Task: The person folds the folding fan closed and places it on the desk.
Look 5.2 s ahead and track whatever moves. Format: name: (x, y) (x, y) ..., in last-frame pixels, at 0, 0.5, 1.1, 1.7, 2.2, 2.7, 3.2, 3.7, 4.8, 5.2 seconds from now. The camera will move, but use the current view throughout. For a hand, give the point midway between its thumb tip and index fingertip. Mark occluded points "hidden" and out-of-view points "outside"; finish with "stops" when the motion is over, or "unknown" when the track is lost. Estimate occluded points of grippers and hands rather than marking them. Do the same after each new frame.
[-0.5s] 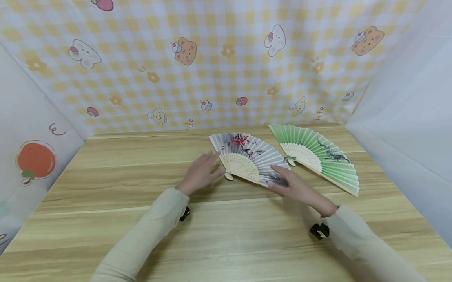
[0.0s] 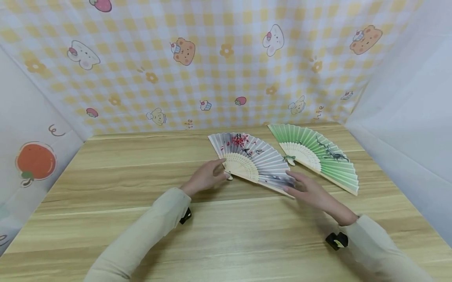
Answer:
white and grey folding fan with red blossoms: (249, 158) (249, 158) (249, 158) (249, 158) (250, 157) (249, 157) (247, 157) (244, 158) (237, 159) (234, 159)
left hand: (225, 167) (226, 169) (225, 171) (226, 173) (226, 174) (227, 174) (225, 174) (223, 177) (217, 182) (217, 184)
right hand: (285, 181) (293, 183) (298, 184) (299, 185) (297, 186) (296, 187) (296, 186) (295, 185) (288, 183) (286, 181)

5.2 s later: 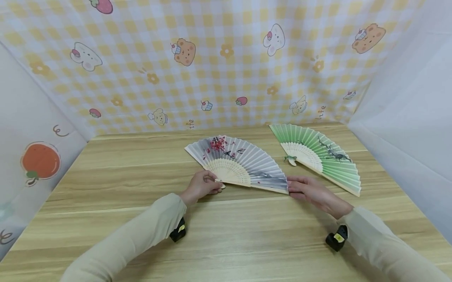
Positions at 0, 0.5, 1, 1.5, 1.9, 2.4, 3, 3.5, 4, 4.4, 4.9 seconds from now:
white and grey folding fan with red blossoms: (234, 160) (229, 161) (225, 163) (223, 165) stops
left hand: (217, 184) (215, 188) (212, 191) (212, 194) (213, 196) (210, 193) (192, 172) (180, 163) (173, 159) (174, 159) (178, 158)
right hand: (287, 181) (283, 180) (280, 176) (280, 174) (280, 174) (281, 174) (279, 177) (277, 177) stops

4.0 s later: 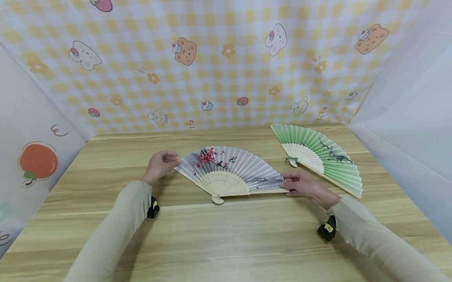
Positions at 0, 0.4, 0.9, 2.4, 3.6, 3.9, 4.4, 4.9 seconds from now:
left hand: (174, 160) (174, 160) (179, 159) (183, 163) stops

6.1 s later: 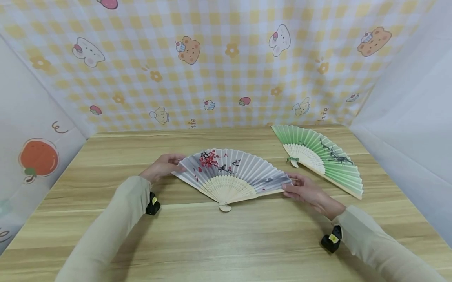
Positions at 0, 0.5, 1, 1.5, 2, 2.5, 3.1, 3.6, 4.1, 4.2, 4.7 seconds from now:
white and grey folding fan with red blossoms: (228, 175) (230, 175) (230, 174) (230, 175) (231, 174) (231, 171) (232, 165) (232, 160) (229, 155) (229, 155) (230, 150)
left hand: (182, 165) (180, 169) (179, 169) (179, 173) (178, 174) (175, 172) (172, 169) (170, 166) (166, 163) stops
right hand: (283, 182) (285, 182) (285, 180) (286, 180) (287, 180) (285, 178) (287, 176) (289, 171) (288, 167) (288, 167) (291, 160)

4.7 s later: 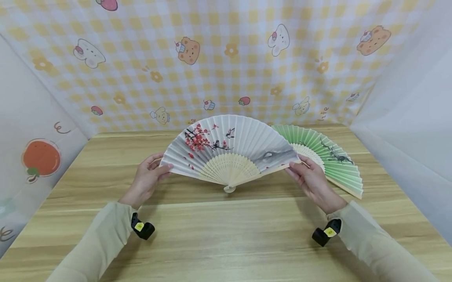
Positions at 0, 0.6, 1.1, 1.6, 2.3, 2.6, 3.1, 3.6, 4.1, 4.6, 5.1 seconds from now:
white and grey folding fan with red blossoms: (230, 150) (228, 144) (228, 145) (228, 144) (228, 143) (227, 143) (227, 146) (228, 149) (229, 154) (230, 155) (232, 159)
left hand: (167, 160) (162, 156) (161, 155) (159, 155) (159, 156) (158, 155) (158, 154) (162, 155) (165, 155) (167, 155) (172, 156)
right hand: (290, 159) (289, 157) (291, 156) (292, 155) (292, 156) (292, 155) (290, 152) (289, 149) (287, 146) stops

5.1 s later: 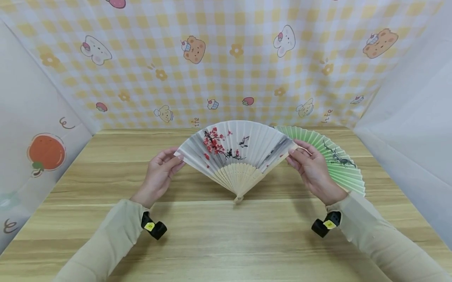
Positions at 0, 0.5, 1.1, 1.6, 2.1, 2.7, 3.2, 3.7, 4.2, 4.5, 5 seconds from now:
white and grey folding fan with red blossoms: (237, 158) (238, 161) (239, 163) (238, 165) (237, 167) (237, 168) (238, 170) (239, 173) (239, 175) (238, 177) (238, 179)
left hand: (177, 154) (182, 152) (185, 151) (188, 150) (191, 148) (196, 144) (201, 144) (209, 144) (214, 145) (216, 146) (219, 147)
right hand: (291, 145) (290, 146) (287, 147) (283, 147) (279, 147) (274, 145) (271, 144) (267, 146) (263, 147) (261, 149) (259, 151)

